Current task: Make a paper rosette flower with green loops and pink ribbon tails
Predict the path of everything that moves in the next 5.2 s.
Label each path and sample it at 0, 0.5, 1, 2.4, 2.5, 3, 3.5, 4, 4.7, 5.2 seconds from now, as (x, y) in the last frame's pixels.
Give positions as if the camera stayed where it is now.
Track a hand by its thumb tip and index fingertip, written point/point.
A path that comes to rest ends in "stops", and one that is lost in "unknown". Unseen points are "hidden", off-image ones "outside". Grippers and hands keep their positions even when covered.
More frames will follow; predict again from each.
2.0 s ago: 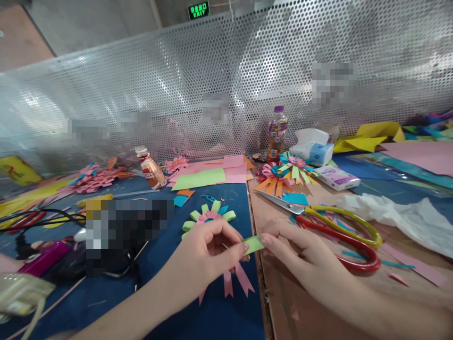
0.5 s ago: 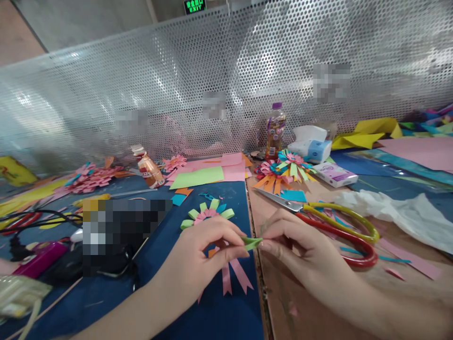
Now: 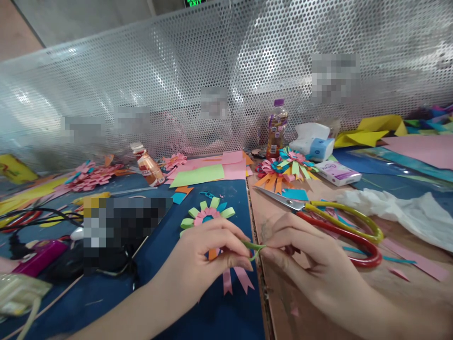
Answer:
green paper loop: (255, 249) (253, 243) (250, 234) (248, 255) (249, 251) (241, 235) (239, 232) (240, 230) (239, 233) (238, 236)
pink and green paper rosette: (207, 214) (207, 214) (207, 214) (207, 214) (207, 214) (204, 220) (214, 224) (216, 222) (217, 222) (220, 224)
left hand: (248, 256)/(250, 264) (246, 249)/(243, 257) (255, 262)/(245, 241) (241, 260)/(238, 200) (249, 268)/(246, 203) (197, 208)/(201, 204) (204, 214)/(204, 212) (206, 214)/(206, 213) (206, 212)/(208, 213) (177, 180)/(178, 172)
right hand: (267, 251)/(264, 261) (263, 251)/(257, 241) (272, 243)/(272, 251) (257, 268)/(234, 248) (257, 258)/(239, 247) (258, 239)/(248, 233) (256, 236)/(247, 231) (256, 237)/(247, 232) (250, 241)/(242, 235) (267, 231)/(249, 222)

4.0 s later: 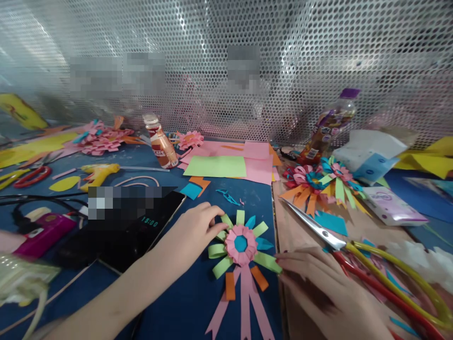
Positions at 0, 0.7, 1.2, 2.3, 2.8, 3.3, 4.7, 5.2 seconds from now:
green paper loop: (268, 262) (266, 264) (265, 269) (265, 269) (265, 269) (265, 269) (265, 269) (283, 256)
left hand: (225, 224)/(224, 220) (227, 224)/(226, 220) (200, 184)/(200, 169) (125, 169)/(96, 156) unknown
right hand: (287, 276)/(277, 267) (279, 279)/(270, 268) (306, 278)/(284, 259) (300, 300)/(275, 287) (299, 304)/(273, 288) (308, 302)/(284, 288) unknown

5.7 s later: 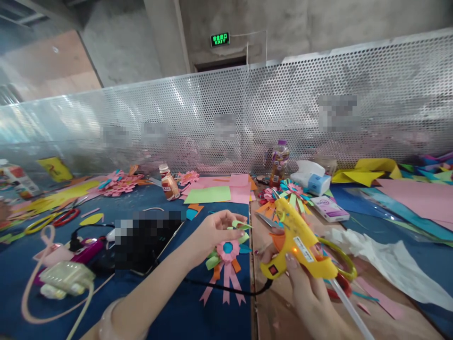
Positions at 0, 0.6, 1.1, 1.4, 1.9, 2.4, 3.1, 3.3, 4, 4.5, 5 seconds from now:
green paper loop: (241, 225) (231, 223) (228, 222) (228, 218) (230, 206) (234, 201) stops
yellow hot glue gun: (297, 239) (288, 243) (285, 244) (282, 246) (281, 244) (279, 246) (279, 247) (279, 247) (277, 248) (275, 247) (273, 244)
left hand: (245, 233)/(233, 227) (234, 216)/(233, 222) (228, 210)/(231, 215) (229, 210)/(230, 214) (224, 204)/(230, 202) (219, 206)/(232, 200) stops
right hand: (282, 255)/(266, 249) (275, 263)/(261, 262) (272, 264)/(259, 265) (271, 268)/(260, 278) (274, 265)/(263, 263) (272, 261)/(268, 277) (273, 260)/(264, 265) (272, 260)/(264, 264) (272, 261)/(263, 269) (270, 263)/(265, 274) (269, 257)/(266, 269)

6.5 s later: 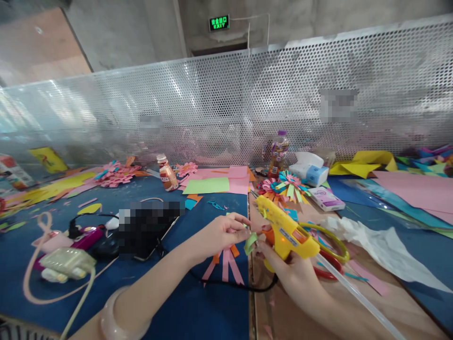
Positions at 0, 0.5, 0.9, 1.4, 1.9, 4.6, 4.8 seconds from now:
green paper loop: (251, 243) (256, 230) (258, 224) (259, 225) (258, 225) (256, 217) (257, 220)
yellow hot glue gun: (285, 230) (288, 218) (294, 213) (291, 214) (291, 214) (100, 200) (100, 200)
left hand: (255, 233)/(250, 252) (259, 246)/(251, 257) (283, 255)/(280, 248) (280, 254)/(281, 255) (278, 254)/(279, 266) (125, 161)/(101, 150) (168, 172)/(161, 165)
right hand: (259, 241)/(257, 232) (264, 227)/(266, 222) (266, 218)/(269, 213) (265, 222)/(267, 221) (264, 223)/(266, 219) stops

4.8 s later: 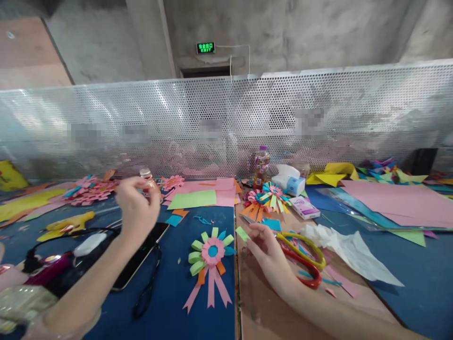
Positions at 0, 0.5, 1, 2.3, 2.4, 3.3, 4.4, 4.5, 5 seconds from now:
green paper loop: (243, 234) (240, 241) (238, 238) (232, 246) (232, 247) stops
pink and green paper rosette: (213, 251) (213, 250) (213, 252) (213, 231) (213, 231) (218, 236) stops
left hand: (153, 189)/(146, 183) (208, 232)/(205, 238) (212, 239)/(204, 245) (208, 221)/(204, 226) (208, 222)/(204, 226) (212, 226)/(208, 232) stops
right hand: (247, 237)/(250, 229) (247, 241)/(246, 234) (243, 244)/(238, 239) (238, 250)/(239, 253) stops

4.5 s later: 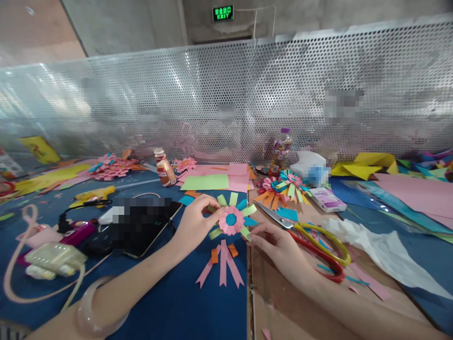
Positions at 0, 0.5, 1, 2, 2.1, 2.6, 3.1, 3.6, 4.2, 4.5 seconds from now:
green paper loop: (246, 233) (246, 233) (246, 233) (240, 233) (239, 233) (238, 234) (238, 235) (238, 235) (237, 226) hidden
pink and green paper rosette: (231, 219) (232, 220) (232, 220) (226, 222) (224, 223) (225, 224) (226, 224) (227, 224) (227, 215) (221, 205)
left hand: (225, 209)/(220, 214) (226, 210)/(221, 216) (224, 210)/(220, 215) (222, 211)/(215, 217) (221, 213)/(214, 218) (218, 224)/(229, 229) (222, 235)/(231, 234) (228, 234)/(231, 237) (224, 223)/(230, 224) (216, 201)/(220, 200)
right hand: (249, 235)/(252, 239) (249, 236)/(251, 239) (249, 235)/(253, 235) (255, 237)/(252, 232) (255, 236)/(252, 233) (253, 237)/(249, 232) (244, 240)/(239, 234) (242, 239)/(238, 237) (247, 231)/(245, 220) (254, 228)/(250, 216)

